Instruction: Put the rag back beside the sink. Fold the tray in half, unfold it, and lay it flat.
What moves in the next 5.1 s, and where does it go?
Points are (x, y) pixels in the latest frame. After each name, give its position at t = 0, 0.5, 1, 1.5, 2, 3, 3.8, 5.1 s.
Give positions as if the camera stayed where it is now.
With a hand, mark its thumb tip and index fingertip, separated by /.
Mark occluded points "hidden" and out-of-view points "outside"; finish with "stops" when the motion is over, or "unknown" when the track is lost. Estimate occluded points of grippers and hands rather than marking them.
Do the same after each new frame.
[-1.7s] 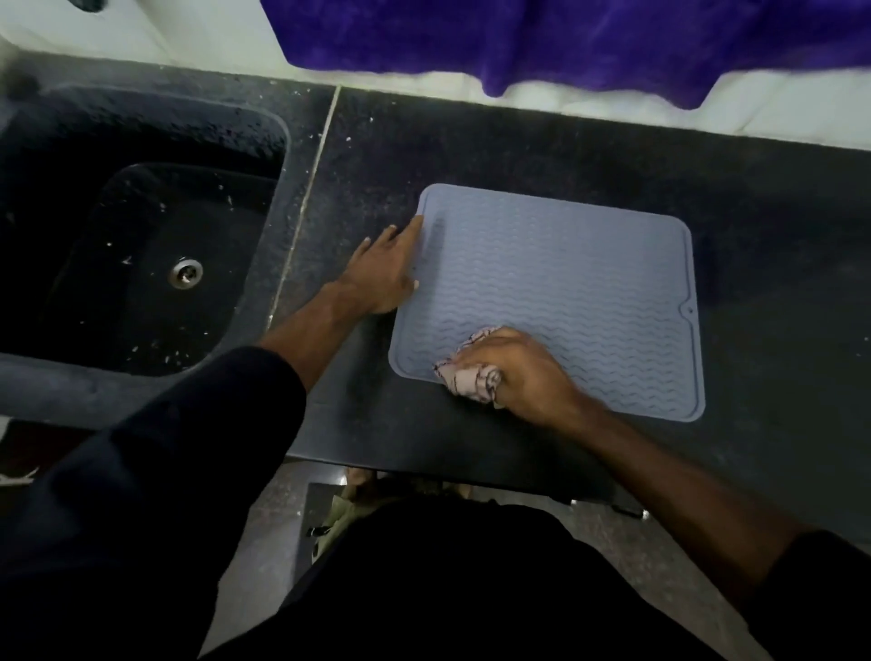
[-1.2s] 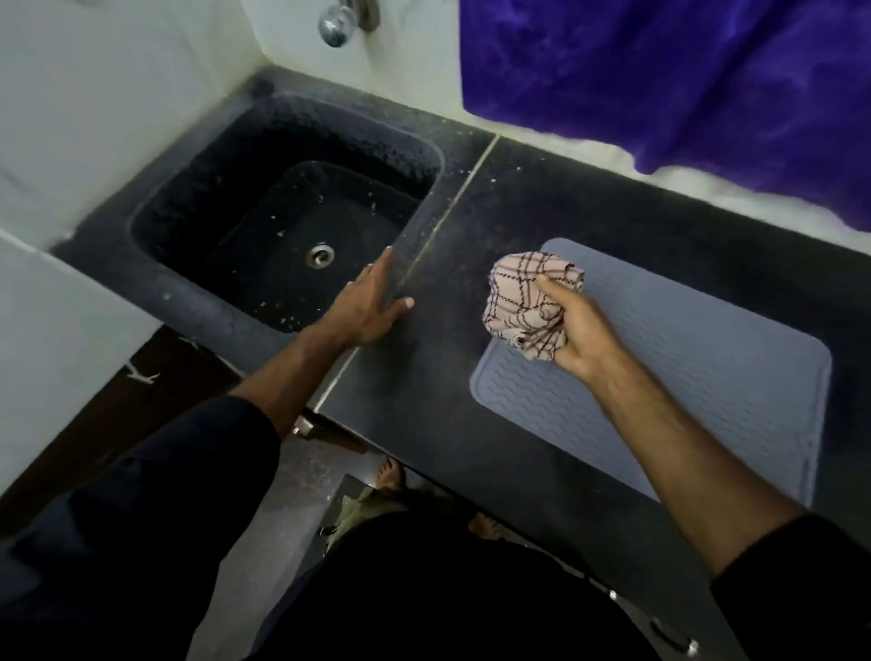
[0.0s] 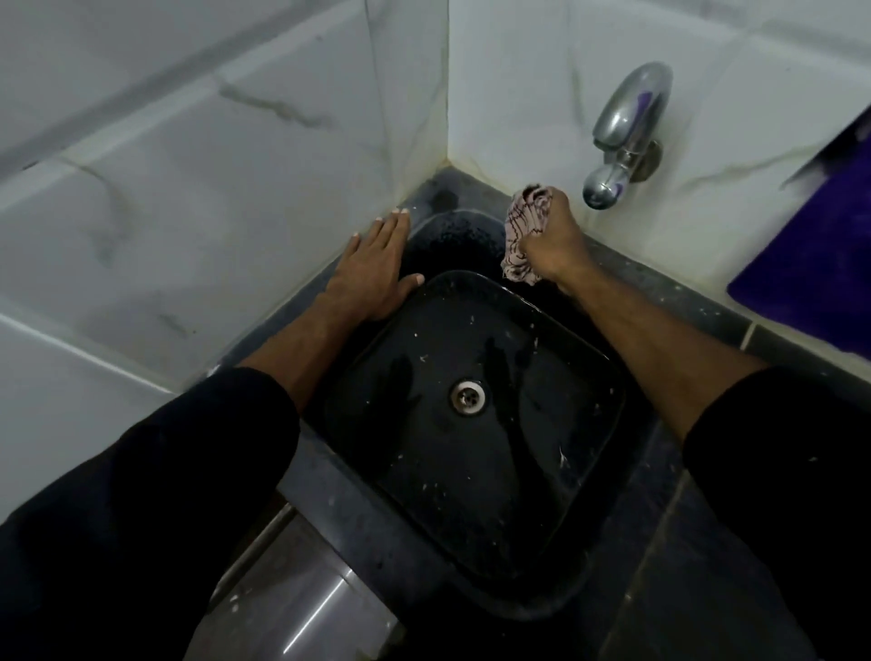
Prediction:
pink checkered rag: (525, 233) (462, 148) (448, 195) (449, 190) stops
left hand: (421, 272)/(401, 209) (417, 233)/(402, 175) (410, 251)/(395, 197) (406, 263)/(389, 206) (555, 366)/(546, 293) outside/(855, 605) (827, 634)/(795, 621) outside
right hand: (527, 244)/(541, 195) (471, 165)/(469, 118) (446, 226)/(443, 198) (456, 204)/(458, 177) (600, 308)/(619, 276) outside outside outside

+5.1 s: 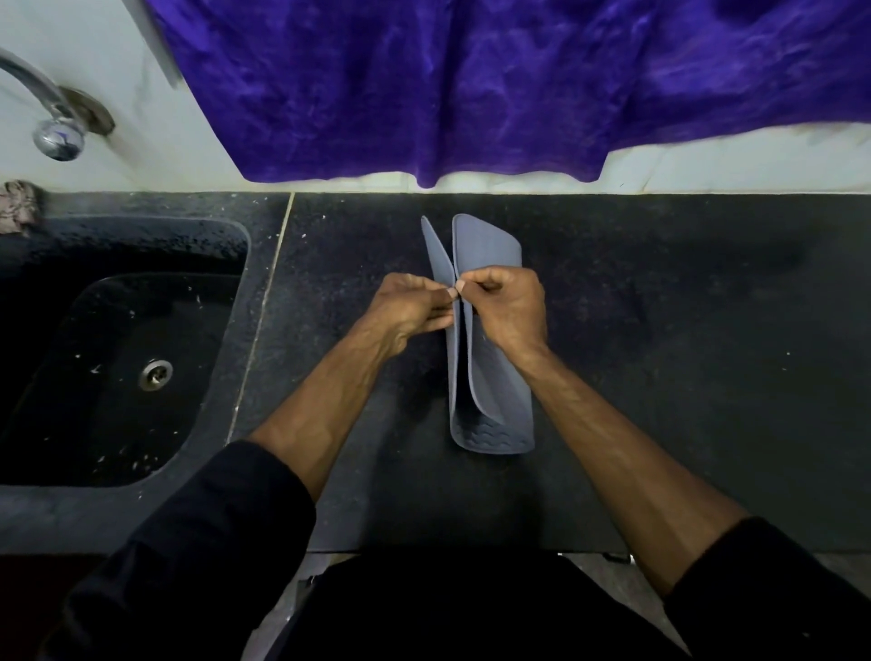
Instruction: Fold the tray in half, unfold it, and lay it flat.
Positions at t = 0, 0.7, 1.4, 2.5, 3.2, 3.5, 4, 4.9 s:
grey silicone tray: (486, 365) (492, 369) (503, 349) (306, 310) (314, 309) (318, 316) (331, 324) (339, 336)
left hand: (457, 293)/(456, 298) (454, 306)/(462, 306) (459, 267)/(466, 265) (226, 273)/(243, 258) (253, 291)/(264, 282) (262, 341)/(272, 335) (286, 419)/(294, 416) (332, 407)/(312, 342)
right hand: (464, 280)/(463, 276) (457, 310)/(461, 283) (490, 280)/(486, 259) (318, 260)/(293, 241) (340, 262)/(322, 250) (341, 272)/(326, 256) (351, 217)/(343, 206) (396, 308)/(418, 285)

